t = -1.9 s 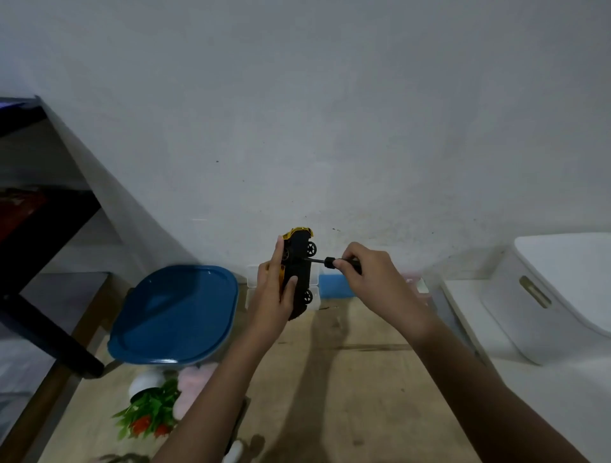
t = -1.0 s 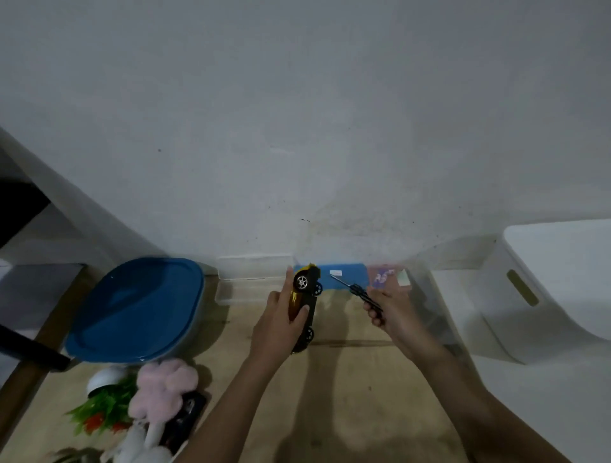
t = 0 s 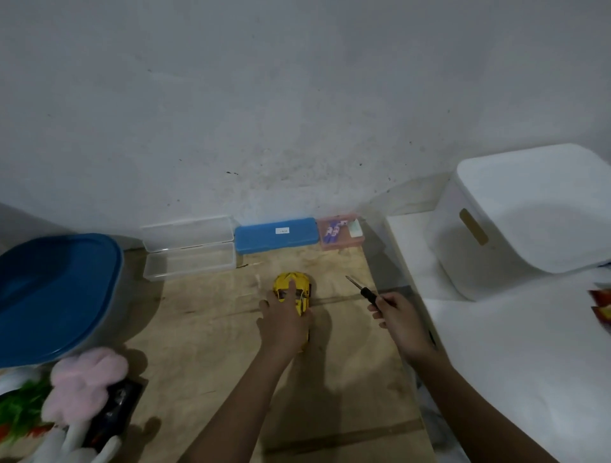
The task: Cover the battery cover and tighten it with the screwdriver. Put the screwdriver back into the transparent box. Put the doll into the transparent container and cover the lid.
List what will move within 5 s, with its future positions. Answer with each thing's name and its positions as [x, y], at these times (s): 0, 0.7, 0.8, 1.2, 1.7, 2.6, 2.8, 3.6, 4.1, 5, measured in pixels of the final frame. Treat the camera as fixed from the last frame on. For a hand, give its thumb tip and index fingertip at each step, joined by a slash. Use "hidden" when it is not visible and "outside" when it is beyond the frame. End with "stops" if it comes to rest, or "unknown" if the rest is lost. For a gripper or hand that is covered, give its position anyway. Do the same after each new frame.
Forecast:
yellow toy car: [297, 304] [301, 315] [302, 315] [302, 318] [314, 302] stops
black-handled screwdriver: [368, 294] [346, 300] [347, 300] [346, 301] [320, 276] [182, 258] [182, 258] hidden hidden hidden
slim transparent hinged box: [190, 249] [190, 249] [190, 249] [190, 249] [190, 249] [202, 253] [203, 260] [197, 251] [206, 247] [206, 247]
blue container lid: [50, 298] [50, 298] [50, 298] [50, 298] [50, 298] [50, 298] [50, 298] [50, 298] [50, 298] [34, 296]
left hand: [311, 304]/[289, 275] [316, 314]/[288, 280] [316, 314]/[288, 280] [311, 322]/[288, 285] [176, 280]/[151, 263] [179, 269]/[155, 257] [179, 267]/[153, 256] [164, 258]/[153, 254] [30, 310]/[12, 287] outside
right hand: [377, 299]/[371, 300] [348, 313]/[350, 310] [347, 313]/[349, 310] [348, 314]/[349, 307] [328, 293]/[324, 289] [192, 241]/[187, 220] [187, 246]/[186, 235] [196, 257]/[190, 249] [114, 260]/[110, 260] outside

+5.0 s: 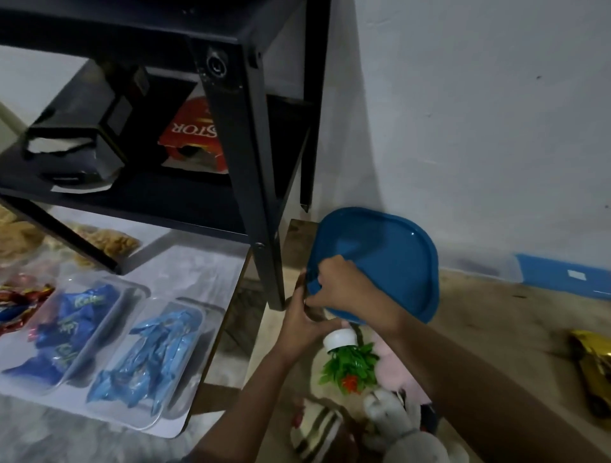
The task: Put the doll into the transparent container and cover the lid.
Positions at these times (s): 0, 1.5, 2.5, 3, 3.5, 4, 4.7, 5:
blue container lid: [375, 264] [512, 353] stops
white plush doll with pink flower: [399, 410] [399, 410] [392, 386] [385, 384] [394, 387] [429, 412] [422, 310] [404, 278]
brown striped cake plush: [321, 432] [321, 432] [332, 437] [331, 438] [328, 448] [330, 442] [353, 274] [348, 247]
left hand: [345, 324]/[313, 270] [345, 332]/[324, 304] [326, 421]/[326, 405] [323, 423]/[327, 406] outside/[337, 411] outside/[329, 412] [375, 284]/[356, 251] [374, 257]/[356, 229]
right hand: [307, 297]/[328, 287] [466, 414]/[479, 381] [367, 393]/[377, 337] [373, 382]/[375, 343] [387, 385]/[395, 346] [419, 417]/[432, 366] [410, 304]/[421, 262] [394, 269]/[404, 236]

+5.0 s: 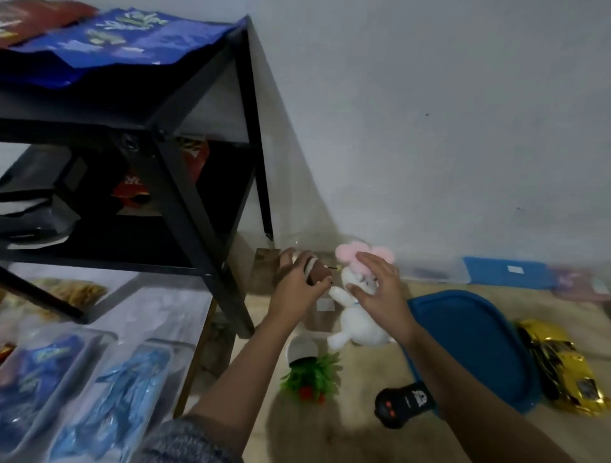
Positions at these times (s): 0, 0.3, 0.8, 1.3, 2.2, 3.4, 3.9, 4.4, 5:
white plush doll with pink flower: [361, 292] [359, 290] [350, 289] stops
brown striped cake plush: [307, 269] [304, 282] [306, 301] stops
small artificial plant in white pot: [308, 370] [308, 370] [308, 370] [308, 370] [306, 377] [322, 257] [319, 269] [321, 272] [325, 276]
black remote control: [403, 404] [403, 404] [403, 404] [403, 404] [401, 414] [370, 279] [362, 283] [358, 283] [354, 281]
left hand: [330, 275]/[312, 252] [328, 292]/[317, 268] [298, 304]/[314, 279] [308, 304]/[306, 284] [309, 358]/[290, 346] [320, 266]/[300, 246] [305, 264]/[309, 258] [319, 250]/[315, 236] [323, 262]/[316, 248]
right hand: [349, 284]/[354, 253] [347, 277]/[355, 251] [342, 325]/[349, 280] [360, 314]/[358, 284] [398, 431]/[386, 386] [374, 291]/[377, 278] [353, 287]/[369, 262] [362, 298]/[359, 281] [348, 282]/[366, 264]

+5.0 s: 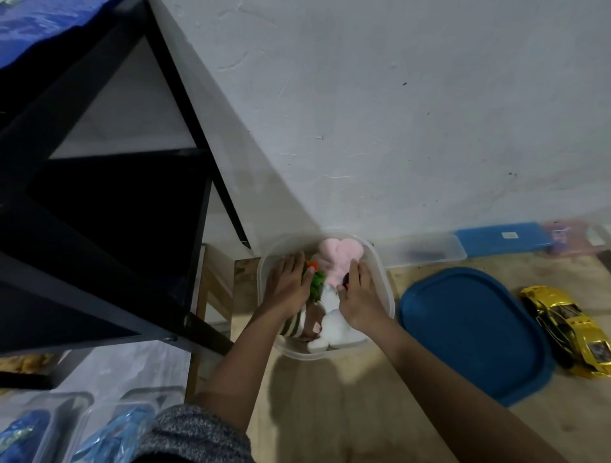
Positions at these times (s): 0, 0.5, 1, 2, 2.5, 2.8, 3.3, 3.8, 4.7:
blue container lid: [475, 334] [475, 334] [473, 338] [395, 323] [327, 300] [324, 292] stops
small artificial plant in white pot: [314, 281] [298, 280] [298, 280] [298, 280] hidden hidden hidden hidden hidden
black remote control: [347, 282] [375, 306] [375, 306] hidden hidden hidden hidden hidden hidden
left hand: [309, 266]/[299, 250] [373, 266]/[360, 237] [448, 363]/[407, 340] [329, 344]/[310, 303] [277, 308]/[259, 281] [277, 308]/[257, 273] [275, 298]/[261, 268] [285, 275]/[269, 247] [287, 303]/[259, 275]
right hand: [340, 283]/[356, 259] [445, 265]/[450, 243] [495, 304]/[494, 276] [448, 289]/[425, 268] [379, 265]/[374, 244] [371, 258]/[367, 239] [377, 273]/[369, 241] [353, 265]/[355, 236] [365, 285]/[383, 256]

